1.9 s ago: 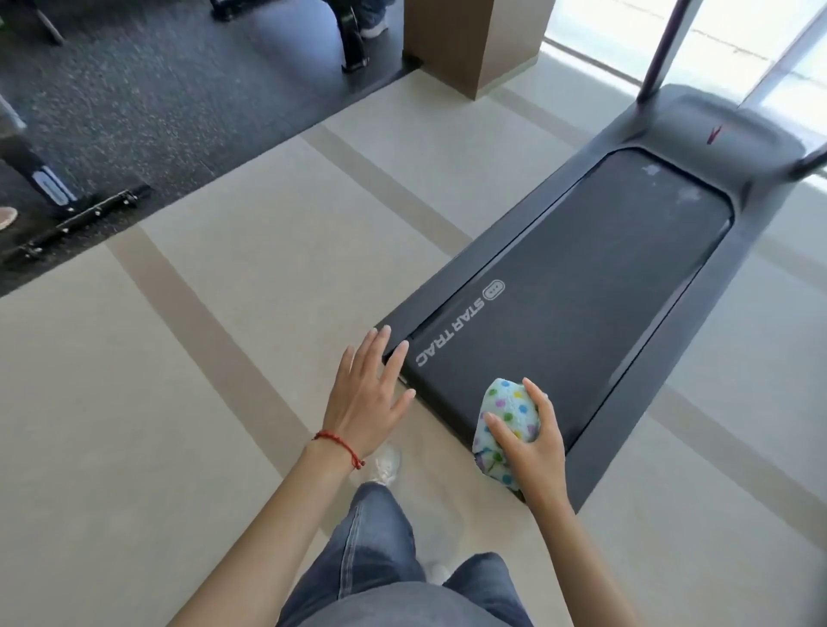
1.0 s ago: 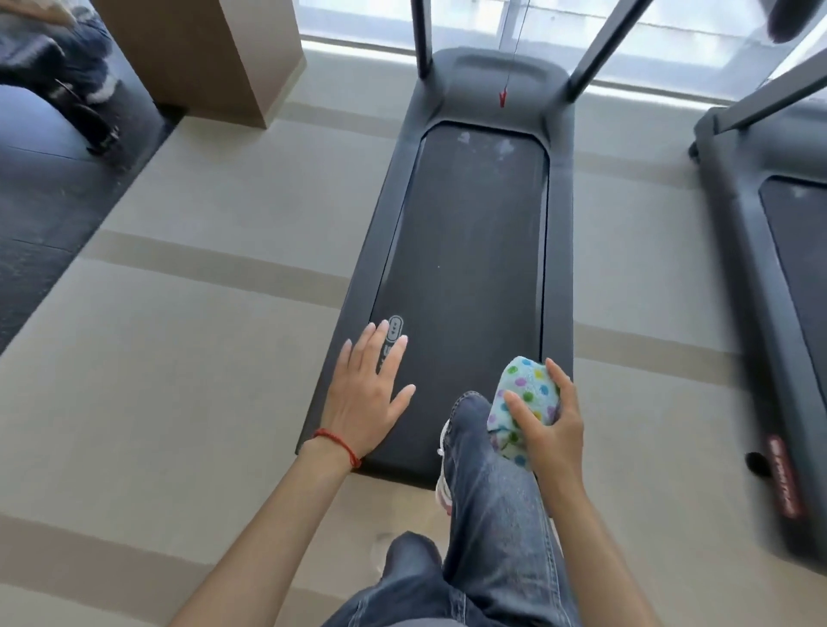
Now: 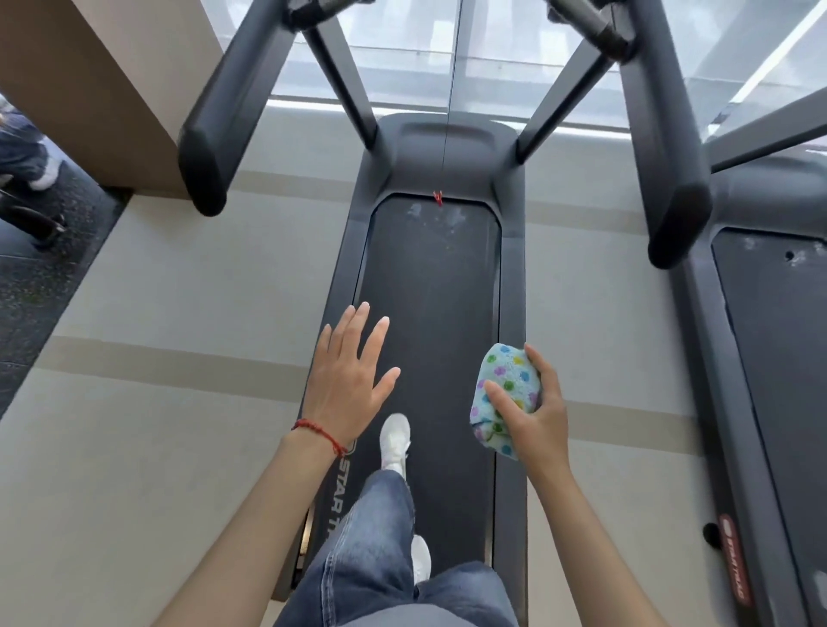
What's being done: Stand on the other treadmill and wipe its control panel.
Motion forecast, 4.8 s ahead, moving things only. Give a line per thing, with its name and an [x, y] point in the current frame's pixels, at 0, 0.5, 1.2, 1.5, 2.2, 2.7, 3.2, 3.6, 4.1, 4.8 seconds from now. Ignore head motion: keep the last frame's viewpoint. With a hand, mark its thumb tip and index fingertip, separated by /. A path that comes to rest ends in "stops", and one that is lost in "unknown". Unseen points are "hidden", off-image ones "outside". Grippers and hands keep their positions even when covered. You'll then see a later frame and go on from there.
light blue polka-dot cloth: [505, 398] [501, 189] [510, 9] outside outside outside outside outside outside outside
left hand: [393, 362]/[381, 320] [416, 177]/[409, 152] [444, 14]/outside outside outside outside outside stops
right hand: [485, 385]/[521, 346] [487, 178]/[520, 147] [496, 9]/outside outside outside outside outside outside outside outside

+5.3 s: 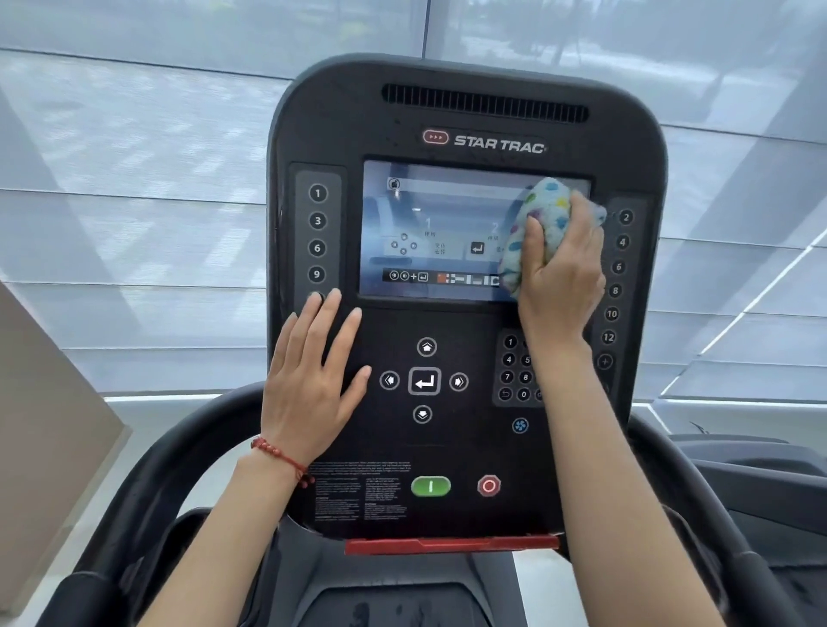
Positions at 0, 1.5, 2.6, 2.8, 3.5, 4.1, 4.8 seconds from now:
light blue polka-dot cloth: [545, 237] [492, 208] [320, 259] [317, 215] [327, 332] [467, 342] [482, 400]
left hand: [362, 354]/[351, 303] [361, 354]/[350, 305] [310, 389]/[296, 340] [309, 396]/[294, 348] [297, 410]/[285, 360] [306, 404]/[297, 356] [299, 434]/[293, 388]
right hand: [535, 217]/[572, 199] [468, 185]/[496, 166] [298, 244]/[335, 211] [290, 182]/[330, 159] [309, 317]/[346, 284] [453, 323]/[487, 304] [475, 381]/[505, 360]

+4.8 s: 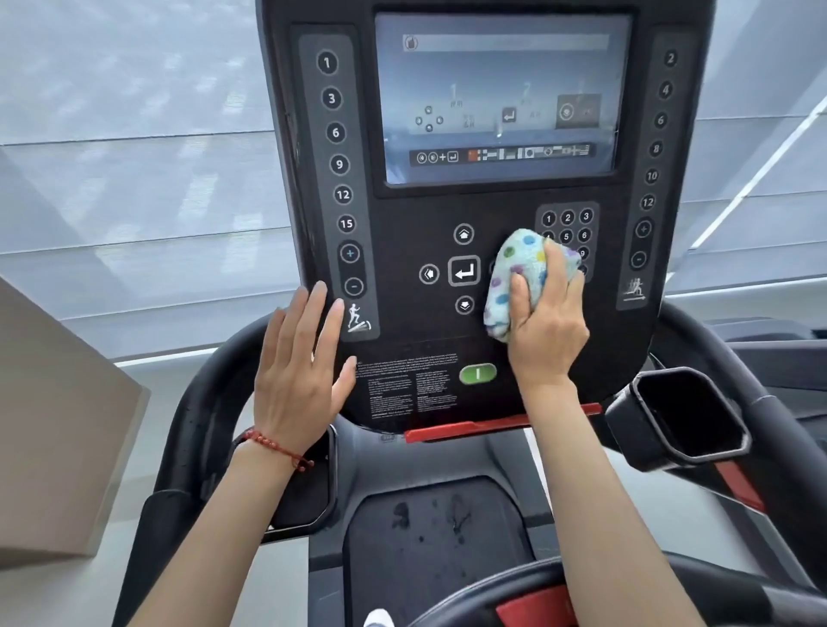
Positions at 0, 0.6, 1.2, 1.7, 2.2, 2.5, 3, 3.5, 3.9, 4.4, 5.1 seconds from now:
light blue polka-dot cloth: [526, 283] [411, 343] [567, 308] [623, 232] [519, 232] [660, 259] [636, 270] [680, 58] [656, 170] [678, 1] [572, 7]
left hand: [344, 342]/[332, 297] [354, 350]/[343, 303] [419, 329]/[411, 284] [451, 321]/[446, 275] [456, 320]/[448, 274] [499, 308]/[494, 262] [541, 277]/[532, 230] [541, 278]/[531, 233] [542, 279]/[536, 232] [540, 281]/[536, 233] [451, 278]/[434, 232]
right hand: [519, 263]/[544, 241] [401, 331]/[425, 296] [553, 289]/[579, 268] [617, 205]/[641, 183] [509, 214]/[523, 187] [649, 237]/[676, 211] [627, 250]/[645, 225] [682, 27]/outside [641, 152]/[660, 124] outside outside

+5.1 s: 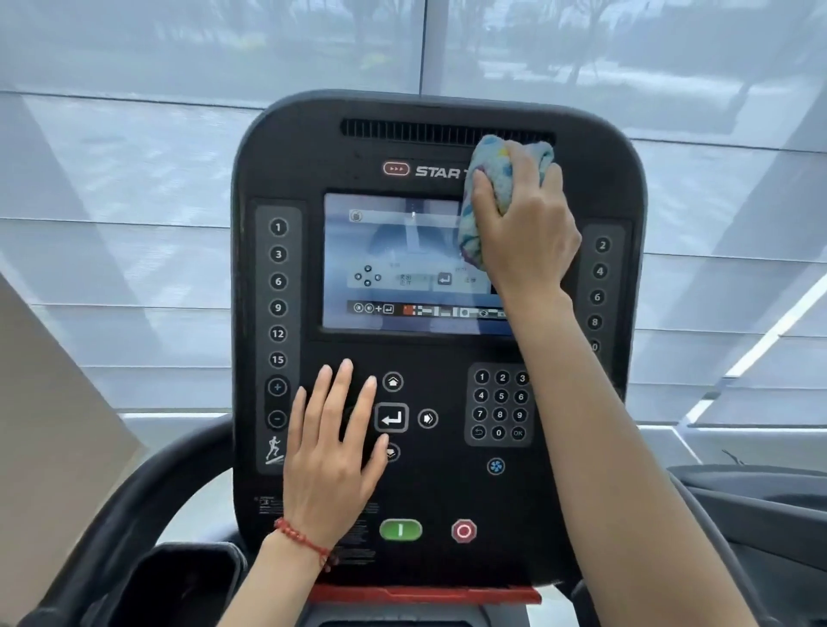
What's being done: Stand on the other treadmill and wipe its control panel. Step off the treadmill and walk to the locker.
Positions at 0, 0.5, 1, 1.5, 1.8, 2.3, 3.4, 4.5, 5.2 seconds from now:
light blue polka-dot cloth: [503, 199] [359, 186] [368, 219] [539, 461] outside hidden hidden hidden hidden
left hand: [379, 420]/[366, 373] [370, 427]/[361, 377] [368, 436]/[363, 383] [418, 516]/[422, 451] outside/[510, 585] outside unknown
right hand: [484, 171]/[512, 146] [327, 162]/[359, 137] [340, 191]/[365, 157] [525, 425]/[558, 391] outside unknown

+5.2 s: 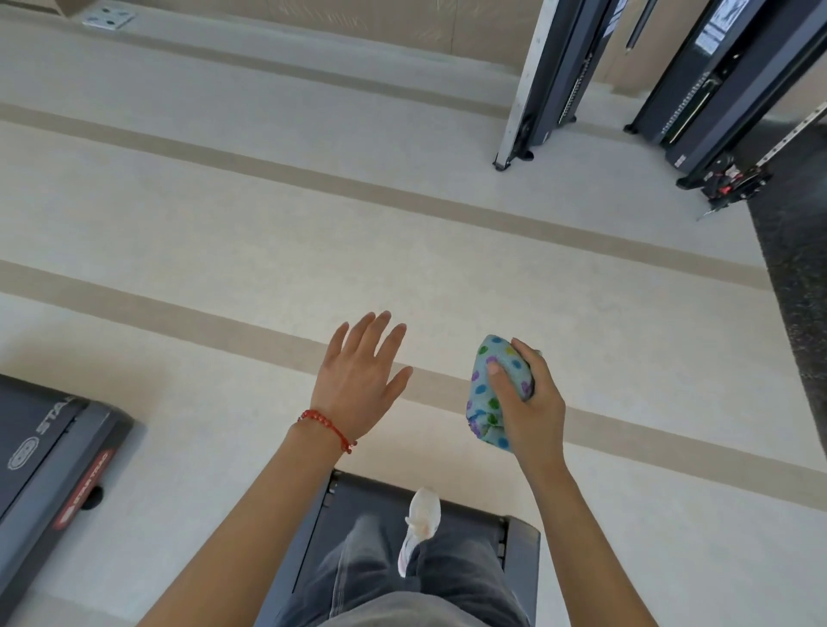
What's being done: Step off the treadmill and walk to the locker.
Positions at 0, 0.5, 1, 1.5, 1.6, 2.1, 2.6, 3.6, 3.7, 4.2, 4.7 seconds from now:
light blue polka-dot cloth: [500, 392] [486, 284] [398, 197] [304, 135] [283, 131] [167, 132] [55, 88] outside outside outside outside
left hand: [404, 362]/[392, 333] [418, 256]/[408, 241] [353, 190]/[343, 184] [269, 156]/[254, 159] [248, 152]/[232, 158] [134, 155]/[121, 166] [16, 110]/[3, 121] outside outside outside outside
right hand: [494, 363]/[511, 341] [482, 263]/[495, 249] [391, 182]/[398, 171] [290, 124]/[290, 116] [268, 121]/[265, 113] [149, 124]/[144, 118] [36, 81]/[32, 73] outside outside outside outside

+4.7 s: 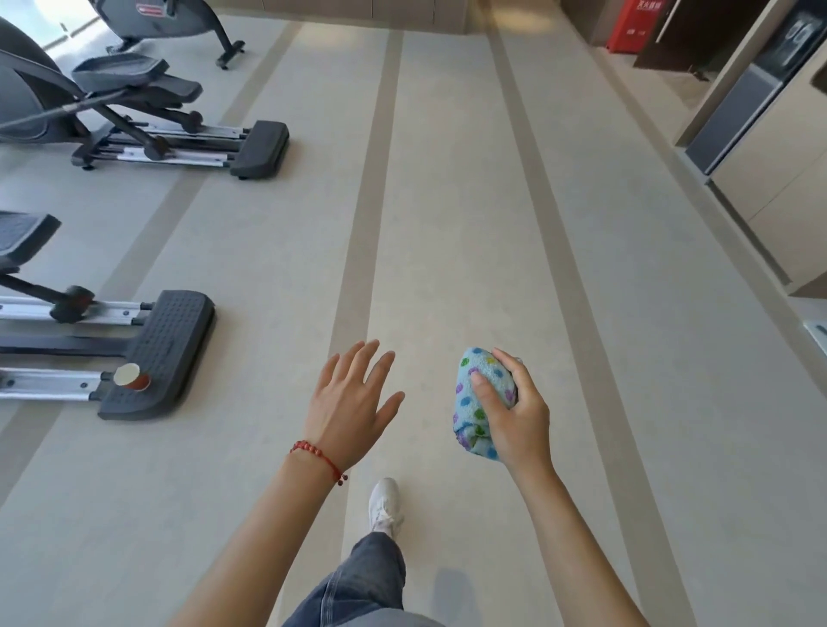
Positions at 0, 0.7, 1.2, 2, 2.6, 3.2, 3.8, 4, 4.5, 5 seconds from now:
light blue polka-dot cloth: [485, 402] [502, 169] [504, 98] [514, 36] [540, 15] [570, 12] [640, 22] [667, 25] [732, 25] [795, 31]
left hand: [397, 388]/[381, 363] [442, 157]/[431, 157] [463, 78]/[450, 94] [483, 28]/[476, 33] [521, 7]/[518, 12] outside/[562, 9] [639, 5]/[634, 21] [664, 4]/[658, 20] [733, 5]/[725, 21] [794, 14]/[784, 30]
right hand: [475, 369]/[489, 348] [497, 155]/[506, 145] [499, 88]/[506, 80] [513, 27]/[518, 24] [541, 9]/[547, 5] [576, 8]/[585, 7] [647, 19]/[657, 17] [675, 19]/[684, 21] [740, 22]/[749, 21] [803, 28]/[814, 27]

